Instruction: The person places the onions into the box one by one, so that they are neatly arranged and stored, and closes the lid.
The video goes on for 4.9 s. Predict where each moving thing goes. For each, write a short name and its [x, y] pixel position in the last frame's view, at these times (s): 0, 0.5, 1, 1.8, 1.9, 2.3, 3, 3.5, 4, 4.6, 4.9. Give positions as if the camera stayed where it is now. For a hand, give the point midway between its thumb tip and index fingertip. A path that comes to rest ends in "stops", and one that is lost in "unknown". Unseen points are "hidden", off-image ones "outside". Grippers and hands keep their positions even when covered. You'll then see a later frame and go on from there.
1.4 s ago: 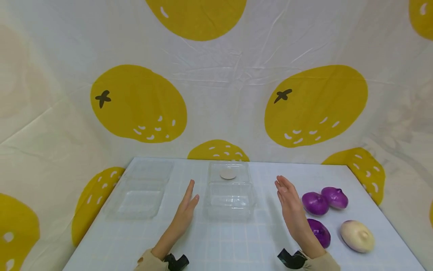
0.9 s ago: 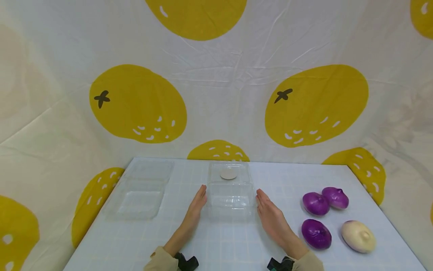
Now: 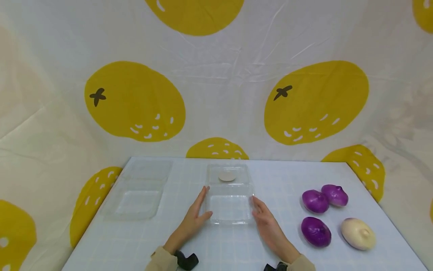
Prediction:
dark purple onion: [316, 232] [316, 232] [316, 232] [316, 232] [316, 232] [316, 232] [313, 228] [306, 222] [299, 215] [292, 208] [288, 203]
right hand: [253, 206] [262, 200] [292, 190] [324, 212] [322, 217] [317, 230] [314, 228] [306, 222] [299, 215] [291, 207] [288, 202]

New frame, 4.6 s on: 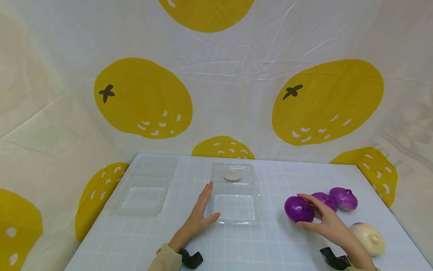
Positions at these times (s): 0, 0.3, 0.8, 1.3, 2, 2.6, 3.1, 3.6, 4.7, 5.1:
dark purple onion: [299, 210] [296, 205] [289, 198] [279, 190] [258, 181] [246, 184] [235, 189] [229, 196] [226, 201] [226, 201]
right hand: [298, 209] [295, 204] [288, 197] [278, 189] [256, 182] [244, 184] [234, 190] [228, 196] [226, 202] [225, 203]

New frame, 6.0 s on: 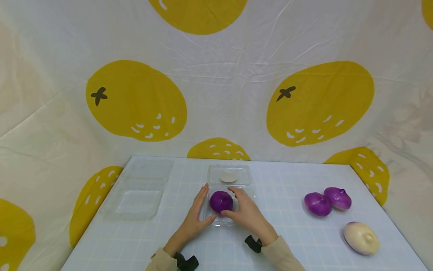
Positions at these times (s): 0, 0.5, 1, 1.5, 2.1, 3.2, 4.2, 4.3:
right hand: [224, 202] [234, 197] [259, 186] [280, 182] [301, 186] [319, 201] [310, 201] [309, 201]

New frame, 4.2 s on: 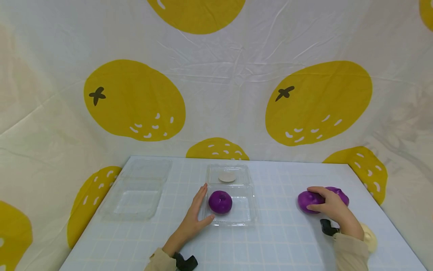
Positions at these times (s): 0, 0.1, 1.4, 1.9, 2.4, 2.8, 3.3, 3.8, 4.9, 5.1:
purple onion: [311, 202] [311, 202] [298, 194] [289, 190] [277, 190] [265, 191] [253, 196] [244, 203] [241, 210] [241, 210]
right hand: [309, 200] [307, 200] [298, 190] [289, 187] [275, 188] [263, 191] [250, 197] [239, 204] [235, 210] [234, 210]

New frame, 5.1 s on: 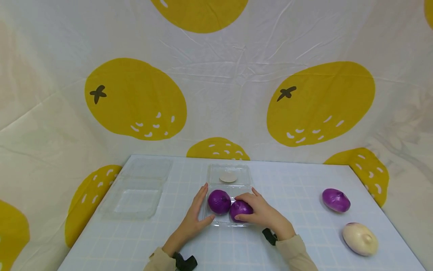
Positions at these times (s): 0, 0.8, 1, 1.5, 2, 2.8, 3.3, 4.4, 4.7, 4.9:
right hand: [235, 211] [248, 187] [257, 180] [259, 185] [253, 188] [253, 187] [252, 186] [254, 184] [253, 185] [253, 188]

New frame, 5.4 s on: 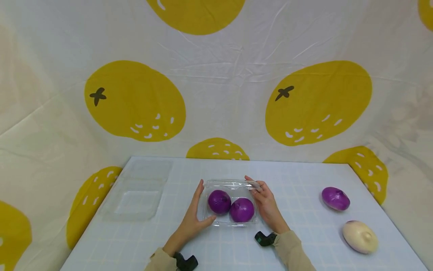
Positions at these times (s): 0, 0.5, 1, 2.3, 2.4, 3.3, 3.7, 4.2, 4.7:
left hand: [208, 202] [208, 202] [206, 202] [203, 205] [203, 209] [211, 228] [209, 226] stops
right hand: [253, 189] [253, 191] [257, 188] [260, 207] [260, 210] [255, 227] stops

